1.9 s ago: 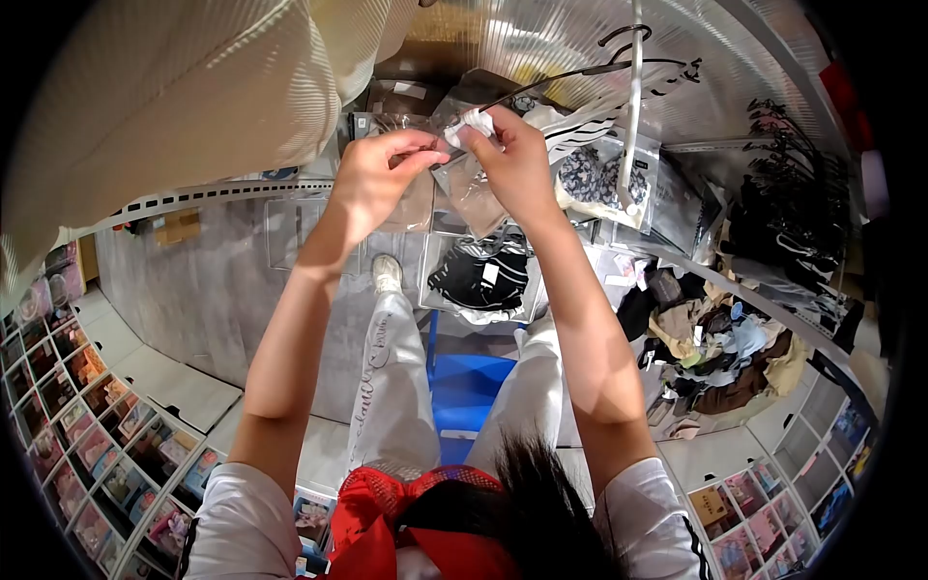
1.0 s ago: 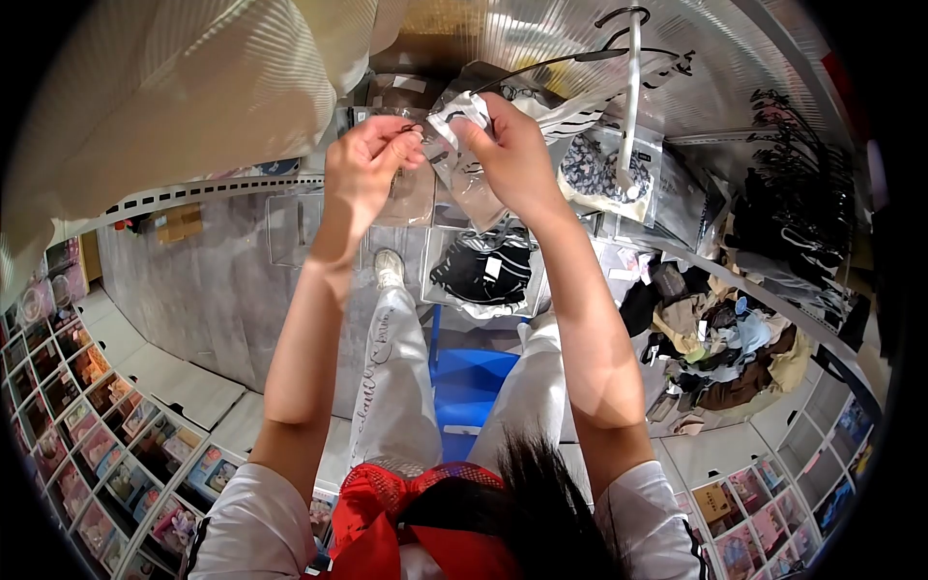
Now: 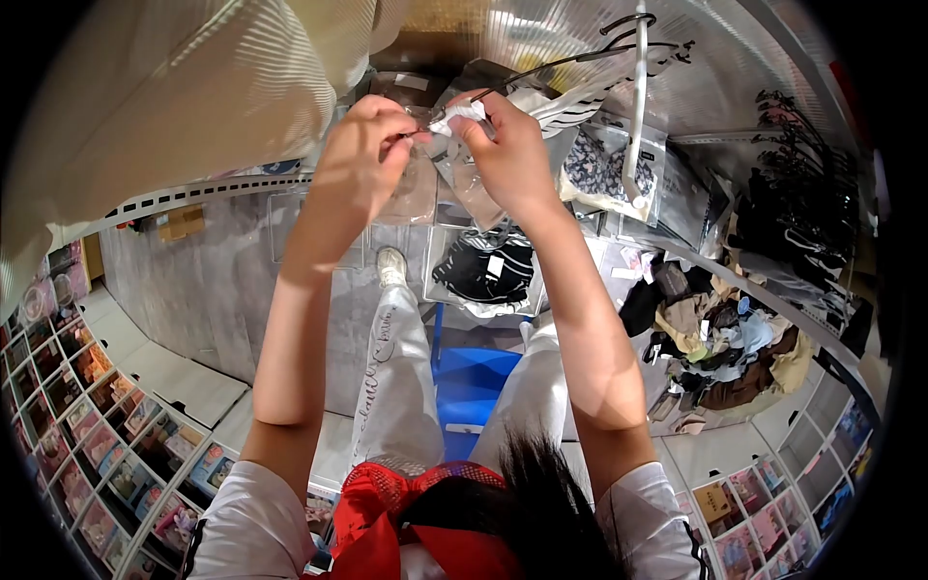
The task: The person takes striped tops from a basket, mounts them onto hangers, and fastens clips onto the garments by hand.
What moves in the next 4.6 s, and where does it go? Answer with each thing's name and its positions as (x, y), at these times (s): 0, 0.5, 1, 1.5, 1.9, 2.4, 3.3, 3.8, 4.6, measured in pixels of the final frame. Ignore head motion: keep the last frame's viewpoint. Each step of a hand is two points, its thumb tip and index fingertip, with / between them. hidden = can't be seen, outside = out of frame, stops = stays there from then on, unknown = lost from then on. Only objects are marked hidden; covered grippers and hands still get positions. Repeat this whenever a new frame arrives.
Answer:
white striped bra top: (560, 113) (565, 130) (564, 110) (556, 136) (549, 140) (559, 65) stops
left hand: (397, 135)/(407, 118) (408, 123)/(406, 100) (406, 117)/(402, 104) (409, 93)/(393, 82) (406, 81)/(395, 71) (453, 64)/(462, 23) (452, 203)/(450, 163) (453, 254)/(451, 247) (475, 318)/(483, 298)
right hand: (457, 121)/(457, 108) (442, 105)/(443, 99) (447, 103)/(452, 95) (440, 86)/(446, 83) (433, 78)/(439, 75) (664, 128)/(692, 108) (571, 212)/(588, 185) (514, 272)/(519, 258) (510, 302)/(512, 291)

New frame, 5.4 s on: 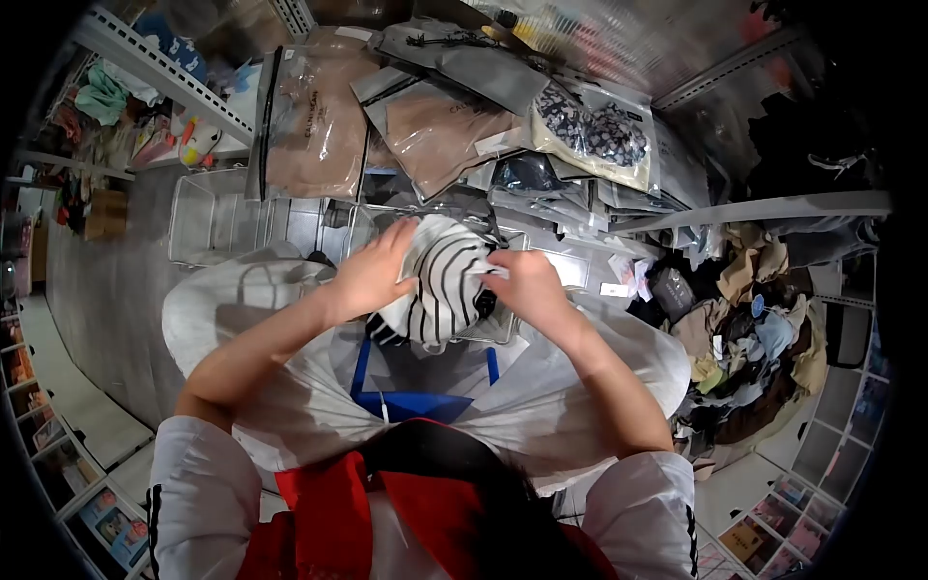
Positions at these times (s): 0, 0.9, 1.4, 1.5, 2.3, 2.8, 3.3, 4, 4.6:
white striped bra top: (439, 278) (373, 222) (360, 259) (410, 281) (457, 190) (416, 228) (419, 221) (413, 223) (414, 205)
black wire clip hanger: hidden hidden hidden hidden (536, 50) (601, 138) (555, 201) (527, 173) (531, 155)
left hand: (409, 274)/(410, 219) (285, 120)/(317, 78) (298, 148)/(335, 117) (422, 221)/(445, 194) (406, 192)/(413, 165) (365, 163)/(361, 104) (404, 191)/(410, 85) (367, 123)/(359, 87) (344, 110)/(358, 102)
right hand: (486, 279)/(490, 263) (417, 288)/(433, 293) (469, 294)/(474, 297) (431, 267)/(439, 266) (555, 61)/(552, 50) (596, 145)/(588, 162) (552, 211)/(553, 206) (526, 185)/(527, 188) (534, 164)/(534, 171)

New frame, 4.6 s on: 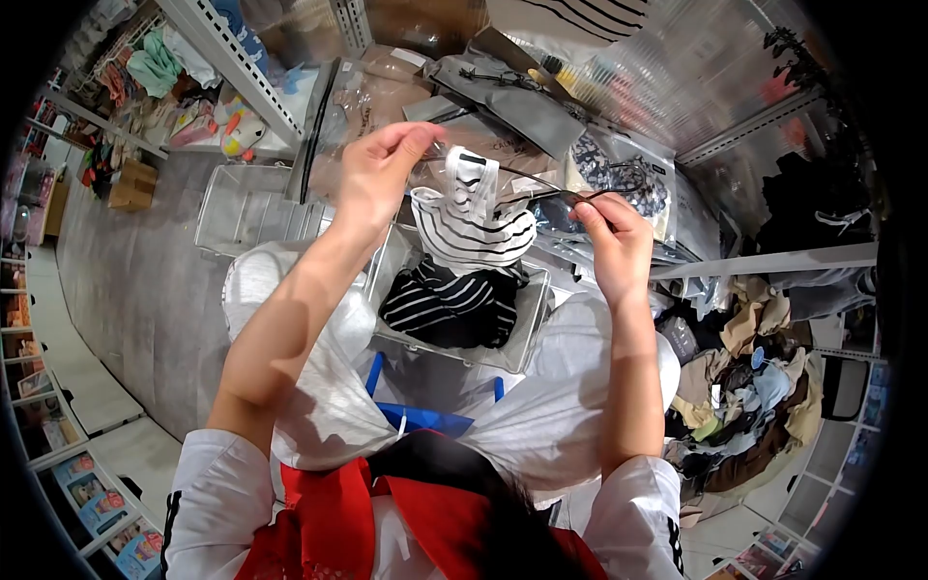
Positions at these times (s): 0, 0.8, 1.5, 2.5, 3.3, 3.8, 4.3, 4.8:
white striped bra top: (471, 229) (460, 230) (467, 232) (434, 246) (476, 226) (518, 234) (492, 222) (503, 248)
black wire clip hanger: (577, 200) (575, 186) (582, 181) (475, 57) (454, 76) (546, 160) (503, 119) (501, 120)
left hand: (423, 134)/(433, 128) (442, 143)/(446, 134) (454, 144)/(456, 141) (297, 86)/(328, 80) (285, 83)/(317, 75) (366, 108)/(397, 110) (330, 101)/(363, 99) (336, 97)/(369, 100)
right hand: (577, 207)/(576, 214) (577, 192)/(571, 203) (591, 188)/(591, 183) (500, 300)/(511, 285) (635, 232)/(637, 230) (635, 216)/(639, 190) (647, 221)/(624, 202) (647, 220)/(634, 219)

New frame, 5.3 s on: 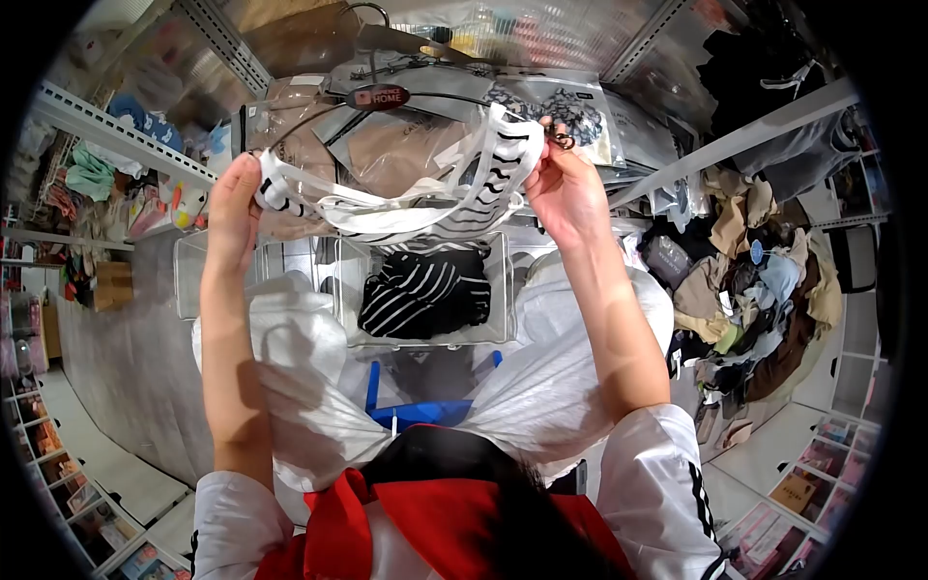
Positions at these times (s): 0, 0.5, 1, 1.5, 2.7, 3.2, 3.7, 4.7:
white striped bra top: (406, 215) (435, 243) (402, 239) (369, 291) (391, 234) (393, 231) (400, 223) (410, 228)
black wire clip hanger: (377, 97) (366, 145) (326, 186) (326, 221) (377, 150) (367, 141) (381, 159) (406, 175)
left hand: (252, 156)/(269, 162) (273, 193)/(285, 197) (272, 191)/(281, 202) (281, 201)/(284, 210) (295, 179)/(301, 190) (292, 183)/(305, 194) (300, 188)/(305, 200) (325, 196)/(325, 203)
right hand: (552, 138)/(544, 122) (547, 144)/(535, 130) (532, 198)/(503, 211) (471, 342)/(464, 342) (498, 124)/(501, 109) (491, 144)/(495, 132) (502, 136)/(499, 133) (486, 144)/(485, 141)

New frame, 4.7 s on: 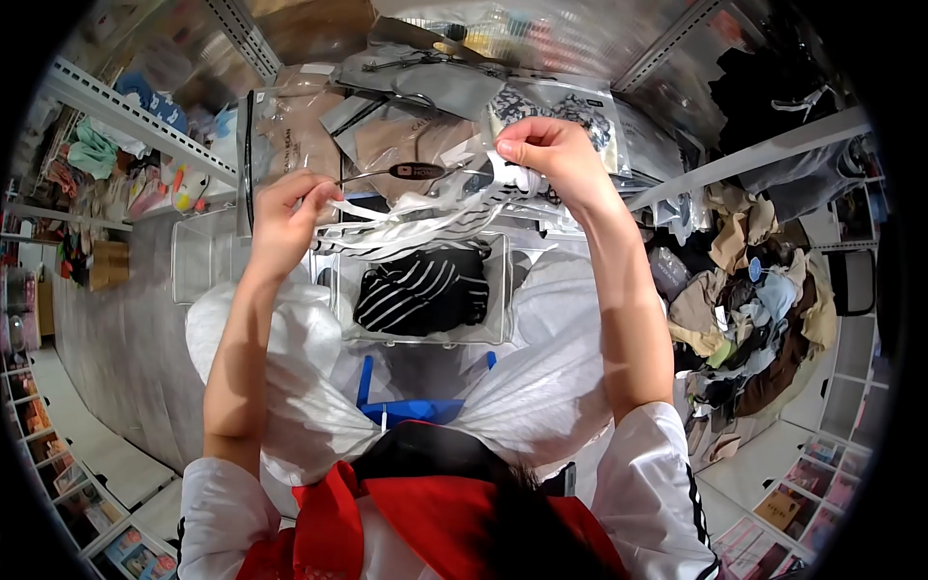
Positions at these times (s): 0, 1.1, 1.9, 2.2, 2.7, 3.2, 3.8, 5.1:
white striped bra top: (418, 225) (401, 201) (405, 206) (406, 216) (396, 236) (382, 234) (384, 237) (384, 171)
black wire clip hanger: (416, 171) (369, 122) (378, 126) (378, 125) (441, 167) (510, 139) (507, 149) (531, 43)
left hand: (333, 187)/(332, 194) (293, 168)/(307, 178) (298, 166)/(311, 176) (300, 167)/(310, 178) (343, 190)/(345, 195) (339, 195)/(324, 134) (343, 168)/(343, 163) (295, 78)/(304, 33)
right hand: (499, 145)/(499, 142) (508, 122)/(506, 103) (517, 128)/(525, 105) (511, 130)/(513, 113) (454, 182)/(452, 156) (487, 135)/(491, 146) (489, 138)/(494, 153) outside/(522, 15)

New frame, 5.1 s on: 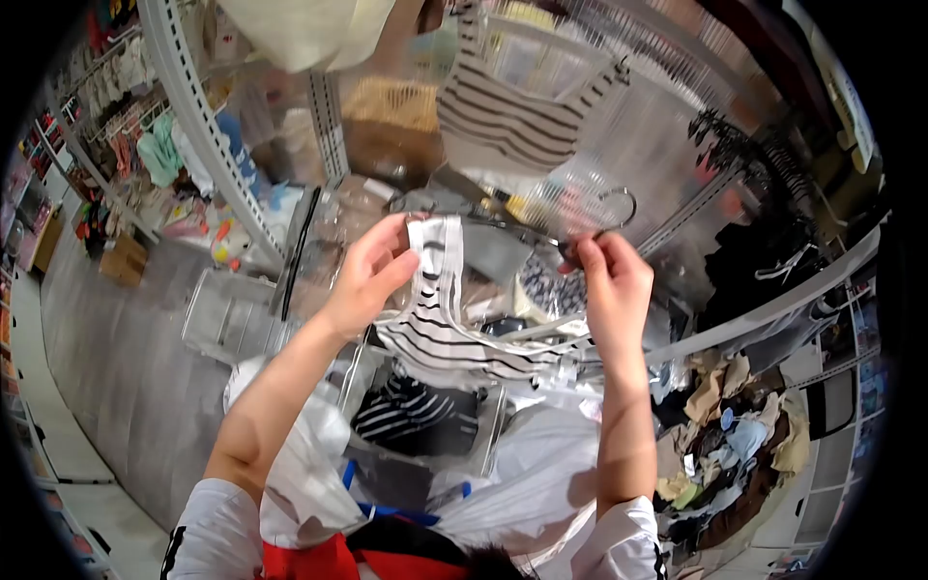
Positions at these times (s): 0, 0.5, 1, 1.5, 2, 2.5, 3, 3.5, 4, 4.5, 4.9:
white striped bra top: (457, 341) (501, 115) (492, 117) (498, 105) (498, 82) (485, 79) (502, 68) (513, 73) (510, 81) (510, 79) (518, 88)
black wire clip hanger: (571, 252) (589, 6) (550, 74) (537, 78) (524, 65) (518, 63) (537, 50) (541, 42) (536, 45) stops
left hand: (421, 258)/(429, 215) (472, 67)/(482, 74) (442, 132)/(443, 139) (463, 128)/(462, 113) (608, 107)/(611, 88) (605, 97)/(602, 91) (616, 76)/(610, 79) (627, 80)/(620, 76) (626, 101)/(616, 93) (624, 95)/(620, 93) (640, 96)/(626, 98)
right hand: (580, 242)/(577, 252) outside (563, 10)/(566, 25) (646, 132)/(659, 101) (618, 121)/(614, 119) (625, 122)/(618, 126) (627, 102)/(621, 111) (648, 105)/(648, 107) (642, 128)/(645, 128) (656, 119)/(648, 121) (661, 116)/(653, 119)

